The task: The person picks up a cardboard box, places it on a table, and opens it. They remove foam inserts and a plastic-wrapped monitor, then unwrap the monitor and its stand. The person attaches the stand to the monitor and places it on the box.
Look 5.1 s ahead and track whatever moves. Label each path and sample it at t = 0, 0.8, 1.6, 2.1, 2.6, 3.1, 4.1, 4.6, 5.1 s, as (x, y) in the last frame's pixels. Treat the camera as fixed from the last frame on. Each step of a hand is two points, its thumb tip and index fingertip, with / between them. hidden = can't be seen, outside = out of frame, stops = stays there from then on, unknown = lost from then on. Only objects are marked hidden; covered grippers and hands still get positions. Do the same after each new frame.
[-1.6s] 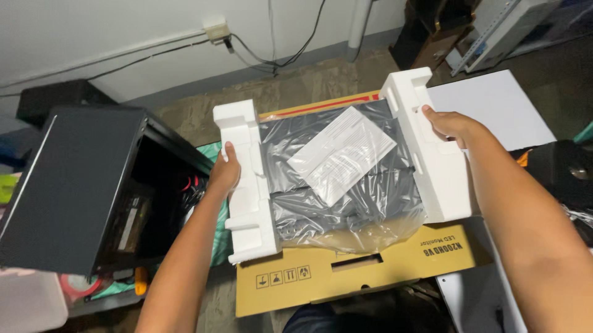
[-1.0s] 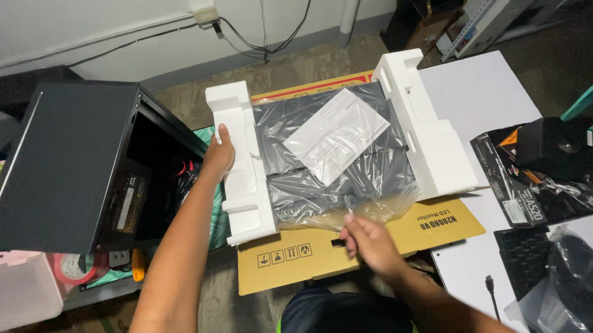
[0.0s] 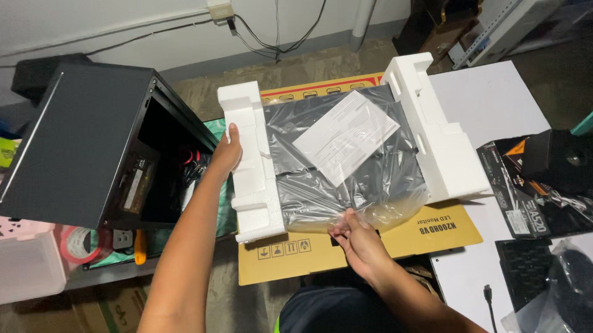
white foam end cap: (250, 164) (227, 180) (226, 191) (221, 192) (225, 195) (231, 196) (244, 264) (356, 228) outside
black LED monitor: (343, 154) (341, 165) (344, 169) (346, 169) (349, 170) (350, 172) (318, 151) stops
large clear plastic bag: (345, 166) (345, 176) (348, 181) (350, 180) (352, 181) (354, 184) (318, 162) stops
white paper manual: (346, 138) (353, 141) (356, 146) (359, 144) (359, 146) (360, 150) (340, 130) stops
left hand: (234, 121)/(228, 125) (219, 128)/(222, 144) (212, 145)/(213, 154) (209, 146)/(208, 162) (215, 149)/(198, 147) (221, 151)/(196, 144) (205, 233)/(219, 219) (303, 183)/(291, 167) (315, 197)/(307, 165)
right hand: (350, 212)/(343, 218) (369, 216)/(361, 219) (374, 219)/(366, 224) (378, 220)/(370, 223) (378, 221)/(372, 223) (375, 225)/(370, 229) (314, 206)/(306, 206) (380, 266)/(365, 211) outside/(444, 331)

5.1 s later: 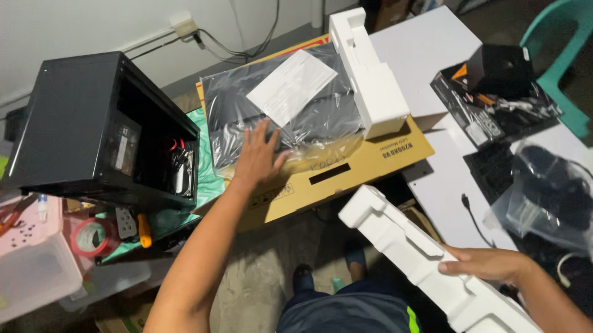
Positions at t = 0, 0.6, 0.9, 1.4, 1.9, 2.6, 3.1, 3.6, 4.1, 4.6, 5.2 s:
white foam end cap: (431, 268) (384, 291) (342, 254) (300, 243) (274, 233) (260, 241) hidden hidden hidden hidden hidden
white foam end cap: (367, 72) (367, 72) (367, 72) (367, 72) (367, 72) (367, 72) (367, 72) (364, 68) (362, 66) (373, 63) (409, 53)
left hand: (288, 153)/(276, 127) (290, 210)/(308, 162) (276, 185)/(296, 169) (284, 190)/(294, 174) (285, 199)/(293, 182) (294, 203)/(292, 171) (292, 207)/(295, 174) (362, 148)/(351, 113) (343, 134)/(348, 126) (356, 137)/(354, 134) (361, 139)/(355, 135)
right hand: (440, 265)/(433, 250) (385, 281)/(379, 274) (342, 247)/(341, 243) (289, 226)/(287, 233) (269, 201)/(270, 203) (250, 223)/(253, 196) (264, 226)/(269, 203) (362, 93)/(391, 64) (347, 109)/(381, 65) (373, 102)/(401, 62) (407, 92)/(436, 50)

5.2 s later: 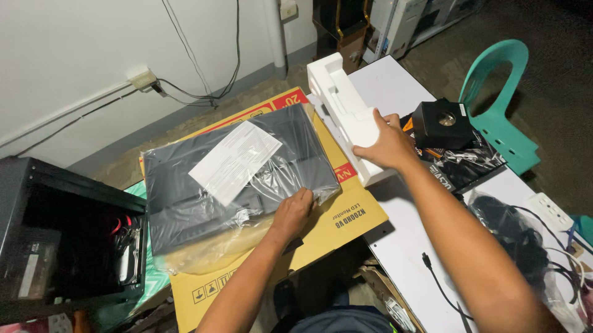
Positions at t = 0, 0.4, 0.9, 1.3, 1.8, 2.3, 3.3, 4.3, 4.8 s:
white foam end cap: (350, 118) (408, 168) (435, 286) (374, 281) (362, 231) (359, 218) hidden hidden hidden
large clear plastic bag: (241, 191) (240, 188) (240, 188) (240, 188) (240, 188) (240, 188) (240, 188) (246, 180) (254, 180)
yellow cardboard monitor box: (269, 236) (269, 236) (269, 236) (266, 230) (278, 225) (271, 224) (268, 228) (257, 234) (257, 234)
left hand: (316, 201)/(310, 198) (315, 196)/(308, 192) (341, 243)/(341, 202) (333, 200)/(336, 195) (324, 203)/(330, 200) (316, 208)/(327, 198) (332, 217)/(330, 196) (249, 207)/(248, 185) (164, 155)/(143, 153)
right hand: (355, 153)/(379, 110) (423, 217)/(447, 165) outside/(472, 289) outside/(402, 278) (355, 255)/(374, 204) (372, 216)/(399, 217) (350, 175)/(345, 172) (251, 225)/(254, 209) (254, 224)/(251, 201)

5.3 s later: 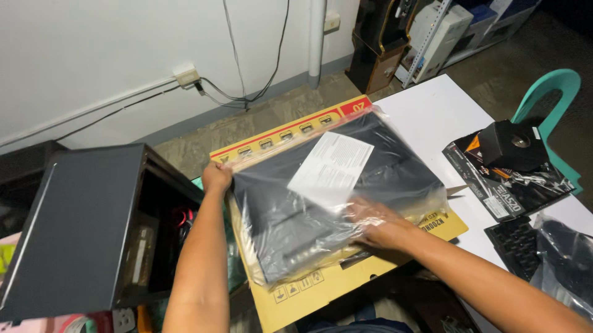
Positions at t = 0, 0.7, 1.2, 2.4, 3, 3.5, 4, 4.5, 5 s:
black LED monitor: (332, 192) (349, 206) (363, 208) (355, 200) (342, 186) stops
large clear plastic bag: (332, 192) (334, 198) (325, 184) (164, 185) (217, 240) (281, 210) (300, 208) (310, 209) (316, 216)
white paper manual: (331, 172) (331, 172) (331, 172) (331, 172) (331, 172) (341, 164) (447, 150) (321, 202) (302, 207)
left hand: (230, 162)/(223, 163) (306, 139)/(302, 134) (295, 124)/(285, 128) (26, 207)/(76, 220) (19, 206)/(40, 185) (200, 132)/(155, 136) (305, 209)/(298, 206) (342, 187)/(338, 182) (257, 299)/(285, 253)
right hand: (352, 238)/(345, 214) (376, 263)/(363, 236) (391, 273)/(376, 245) (360, 250)/(348, 218) (334, 238)/(328, 201) (362, 170)/(354, 167) (463, 171)/(454, 158) (330, 228)/(322, 213) (390, 269)/(381, 257)

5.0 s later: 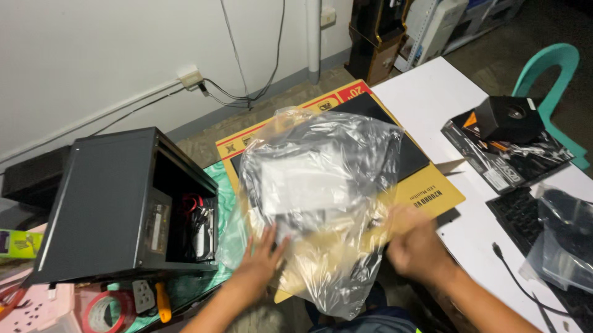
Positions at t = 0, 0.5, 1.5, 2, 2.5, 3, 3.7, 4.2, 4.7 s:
large clear plastic bag: (320, 199) (325, 170) (322, 139) (387, 179) (440, 303) (375, 256) hidden hidden hidden
white paper manual: (304, 185) (326, 194) (378, 144) (494, 186) (491, 321) (448, 270) hidden hidden hidden
left hand: (266, 276)/(290, 231) (278, 213)/(279, 188) (303, 167)/(260, 155) (360, 187)/(367, 183) (341, 244)/(350, 215) (337, 235)/(344, 218) (308, 266)/(297, 254) (317, 257)/(308, 246) (349, 242)/(338, 230)
right hand: (392, 241)/(382, 229) (356, 193)/(353, 195) (356, 147)/(349, 143) (409, 179)/(393, 164) (443, 287)/(416, 272) (367, 204)/(356, 197) (336, 207)/(337, 194) (374, 196)/(384, 184) (364, 203)/(368, 183)

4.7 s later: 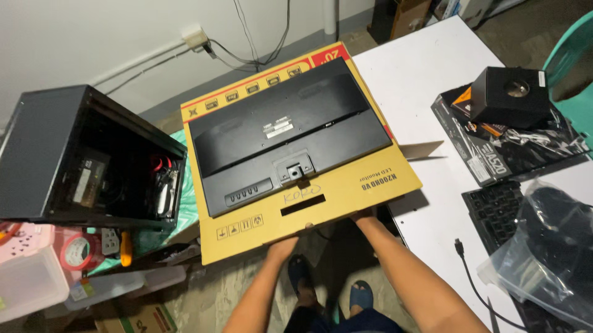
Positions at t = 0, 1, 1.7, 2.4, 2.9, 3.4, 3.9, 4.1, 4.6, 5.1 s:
round black stand base in plastic bag: (556, 239) (556, 239) (568, 242) (587, 256) (578, 248) (558, 152) (285, 98) (264, 114) (261, 117) (267, 120)
left hand: (306, 221)/(302, 207) (340, 242)/(336, 242) (298, 132)/(284, 107) (499, 211)/(553, 190) (542, 227)/(548, 230) (504, 147)/(535, 119) (292, 146)/(288, 132) (278, 160)/(276, 144) (290, 166)/(282, 151) (304, 157)/(307, 155)
right hand: (326, 183)/(335, 162) (484, 231)/(476, 226) (582, 288)/(571, 268) (591, 234)/(580, 218) (559, 281)/(585, 257) outside (330, 133)/(318, 124) (309, 147)/(294, 135) (317, 143)/(299, 130) (318, 158)/(319, 156)

